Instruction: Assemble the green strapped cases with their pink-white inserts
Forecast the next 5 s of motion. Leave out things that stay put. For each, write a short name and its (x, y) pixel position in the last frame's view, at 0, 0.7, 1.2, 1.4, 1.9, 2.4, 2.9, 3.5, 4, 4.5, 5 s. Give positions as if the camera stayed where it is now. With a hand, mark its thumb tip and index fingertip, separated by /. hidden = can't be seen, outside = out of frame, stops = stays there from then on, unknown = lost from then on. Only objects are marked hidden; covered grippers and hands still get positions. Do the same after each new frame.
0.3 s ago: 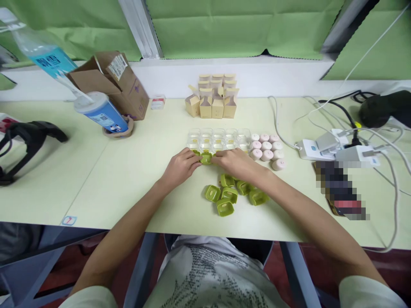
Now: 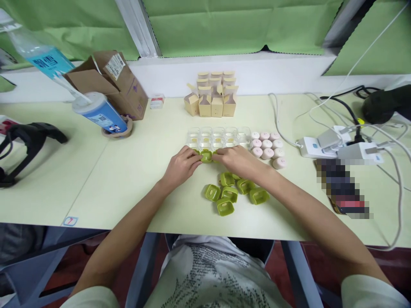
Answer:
green plastic case: hidden (237, 171) (243, 140) (252, 126) (236, 129) (232, 131) (231, 131) (223, 136) (218, 141) (217, 134) (217, 138)
small yellow strap: hidden hidden (231, 137) (239, 123) (227, 129) (223, 129) (223, 131) hidden hidden (250, 134) (282, 185)
left hand: (202, 161)/(203, 158) (195, 155)/(194, 151) (230, 151)/(232, 137) (245, 130)/(247, 121) (232, 130)/(230, 130) (229, 129)/(224, 130) (233, 132)/(223, 133) (228, 144)/(223, 123) (224, 146)/(225, 133) (220, 140)/(221, 123) (222, 142)/(223, 127)
right hand: (227, 157)/(217, 161) (241, 172)/(229, 167) (243, 150)/(238, 130) (252, 128)/(249, 114) (233, 135)/(234, 121) (228, 135)/(228, 118) (226, 138)/(228, 121) (227, 135)/(220, 121) (224, 137)/(219, 138) (249, 137)/(249, 130) (288, 186)/(283, 184)

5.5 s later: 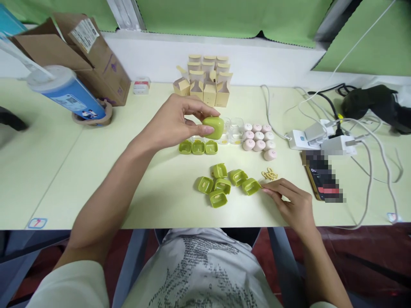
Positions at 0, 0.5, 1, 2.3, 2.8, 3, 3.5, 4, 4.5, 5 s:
green plastic case: (213, 128) (217, 129) (221, 126) (220, 148) stops
green plastic case: (219, 171) (219, 171) (219, 171) (219, 171) (218, 172) (223, 152) (221, 126) (222, 111) (223, 117) (229, 116)
small yellow strap: hidden hidden hidden hidden hidden hidden hidden (233, 112) (232, 120) (236, 120)
left hand: (217, 134)/(218, 118) (223, 142)/(219, 131) (228, 142)/(217, 118) (178, 154)/(177, 155) (192, 142)/(188, 144) (215, 147)/(216, 134) (234, 142)/(232, 111) (230, 134)/(222, 104) (230, 138)/(223, 109) (238, 137)/(231, 107)
right hand: (263, 188)/(258, 189) (321, 246)/(315, 236) (229, 130)/(227, 130) (226, 152)/(226, 160) (226, 163)/(222, 171) (229, 144)/(222, 149) (236, 112)/(235, 103) (229, 115)/(236, 111) (226, 122)/(233, 118) (229, 110)/(215, 111)

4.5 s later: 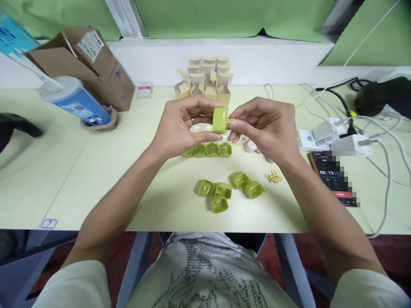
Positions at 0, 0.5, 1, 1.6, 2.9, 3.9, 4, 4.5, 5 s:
green plastic case: (220, 120) (225, 119) (224, 119) (226, 118) (217, 108) (239, 152) (239, 152) (237, 150) (235, 149)
small yellow strap: (229, 122) (234, 122) (233, 122) hidden (274, 167) hidden hidden hidden hidden
left hand: (228, 142)/(221, 112) (235, 141)/(228, 109) (234, 142)/(229, 106) (231, 136)/(229, 107) (229, 125)/(226, 95) (186, 149)/(185, 146) (184, 153)/(180, 148) (187, 154)/(184, 149) (186, 153)/(182, 146)
right hand: (223, 125)/(231, 121) (225, 113)/(213, 113) (234, 114)/(219, 114) (233, 103)/(224, 105) (292, 169)/(273, 168) (249, 158)/(243, 161) (248, 158)/(244, 161) (246, 155)/(239, 157) (244, 155)/(239, 148)

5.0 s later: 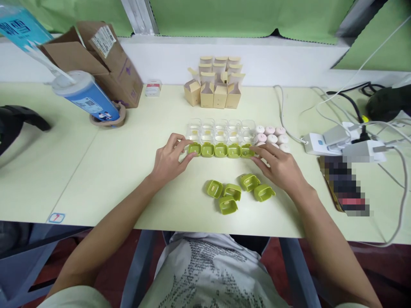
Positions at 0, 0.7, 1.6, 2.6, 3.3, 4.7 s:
green plastic case: (215, 189) (216, 175) (221, 184) (227, 180) (194, 173) (196, 162)
small yellow strap: hidden (232, 178) (230, 183) hidden (262, 177) (278, 171)
left hand: (197, 153)/(192, 145) (219, 190)/(221, 164) (227, 194)/(234, 172) (229, 192)/(232, 167) (195, 176)/(207, 161) (195, 170)/(196, 150)
right hand: (254, 157)/(250, 150) (241, 186)/(239, 176) (230, 186)/(227, 184) (232, 181)/(229, 162) (258, 171)/(259, 167) (230, 201)/(230, 210)

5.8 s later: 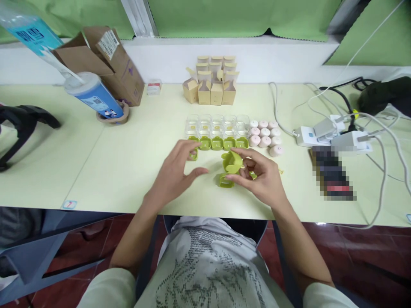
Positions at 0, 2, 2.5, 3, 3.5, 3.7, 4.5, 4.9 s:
green plastic case: (232, 162) (230, 164) (228, 162) (229, 168) (224, 168) (220, 166) (212, 166) (205, 159)
small yellow strap: hidden hidden hidden hidden hidden (230, 162) (255, 167) (255, 167)
right hand: (225, 176)/(229, 151) (231, 168)/(228, 153) (229, 166)/(227, 152) (226, 171)/(228, 158) (228, 169)/(228, 157) (235, 164)/(236, 157) (218, 171)/(215, 174) (213, 164)/(211, 166)

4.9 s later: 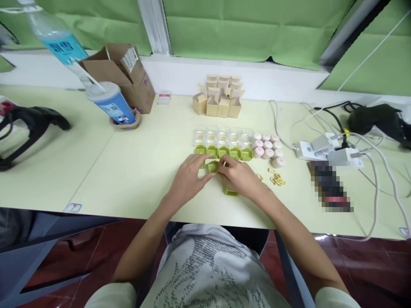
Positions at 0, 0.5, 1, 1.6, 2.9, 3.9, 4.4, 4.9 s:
green plastic case: (231, 190) (231, 190) (232, 188) (238, 179) (230, 176) (226, 170) (226, 173) (228, 165)
small yellow strap: hidden hidden hidden hidden (243, 175) (266, 172) (275, 171) (286, 190)
left hand: (210, 171)/(212, 157) (195, 164)/(196, 154) (197, 166)/(196, 154) (237, 189)/(248, 169) (237, 187)/(235, 166) (231, 181)/(231, 155) (227, 176)/(233, 169) (215, 169)/(215, 162)
right hand: (221, 172)/(218, 175) (216, 168)/(213, 168) (228, 195)/(224, 178) (233, 186)/(239, 164) (240, 178)/(242, 174) (236, 173)/(229, 173) (279, 172)/(276, 170) (241, 175)/(232, 170)

